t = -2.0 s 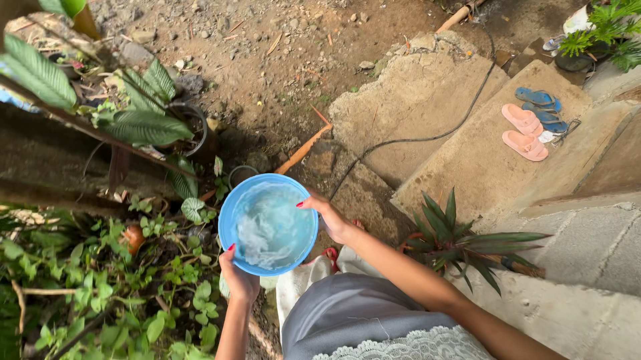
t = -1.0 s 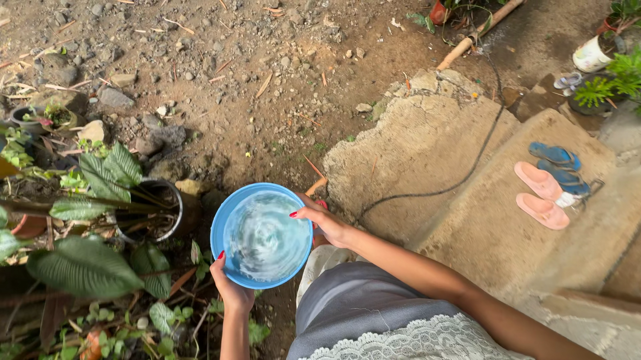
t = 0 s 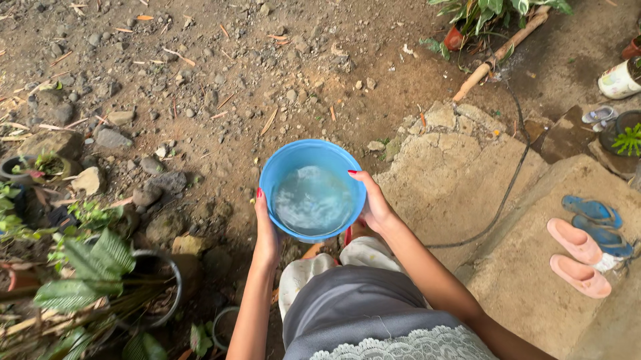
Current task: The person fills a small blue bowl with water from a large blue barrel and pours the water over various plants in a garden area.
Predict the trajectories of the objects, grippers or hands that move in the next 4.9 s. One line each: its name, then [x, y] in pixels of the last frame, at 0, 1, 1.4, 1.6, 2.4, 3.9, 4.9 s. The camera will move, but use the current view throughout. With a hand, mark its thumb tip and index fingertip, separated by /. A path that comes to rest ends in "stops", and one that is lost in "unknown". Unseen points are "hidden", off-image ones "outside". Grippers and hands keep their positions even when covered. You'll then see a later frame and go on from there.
small blue plastic bowl: [311, 190] [376, 61] [390, 12] outside outside outside outside
left hand: [257, 196]/[273, 185] [341, 46]/[341, 57] outside/[358, 13] outside outside outside outside
right hand: [355, 173]/[338, 177] [410, 49]/[397, 56] [421, 0]/[409, 5] outside outside outside outside

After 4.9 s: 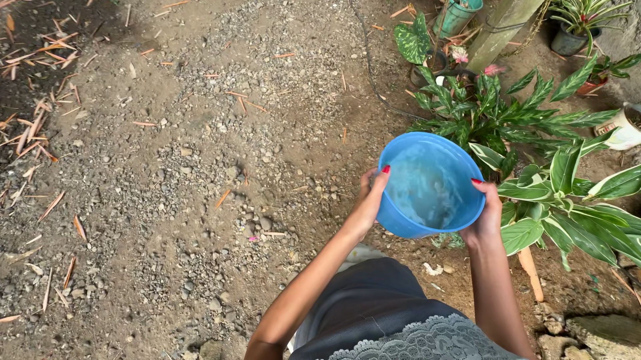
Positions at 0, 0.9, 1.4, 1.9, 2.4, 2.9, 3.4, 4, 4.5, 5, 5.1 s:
small blue plastic bowl: [432, 184] [364, 60] [312, 12] outside outside outside outside outside outside outside outside
left hand: [384, 173]/[377, 169] [317, 42]/[321, 58] outside/[278, 13] outside outside outside outside outside outside outside outside
right hand: [478, 181]/[457, 175] [405, 52]/[394, 59] [349, 6]/[343, 11] outside outside outside outside outside outside outside outside

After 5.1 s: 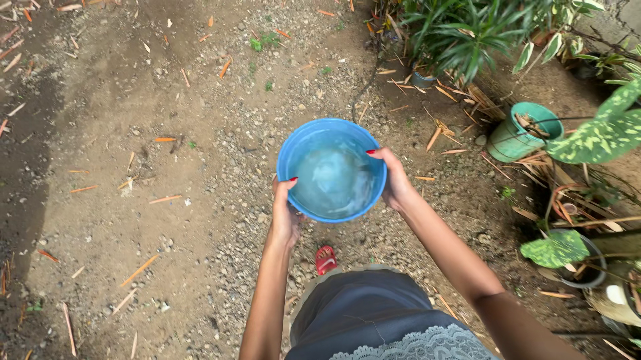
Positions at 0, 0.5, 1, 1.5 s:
small blue plastic bowl: [332, 170] [302, 118] [286, 75] [260, 29]
left hand: [291, 180]/[288, 171] [248, 119]/[262, 126] [245, 79]/[261, 87] [223, 34]/[241, 44]
right hand: [373, 152]/[360, 151] [339, 93]/[329, 103] [319, 48]/[308, 61] outside/[284, 13]

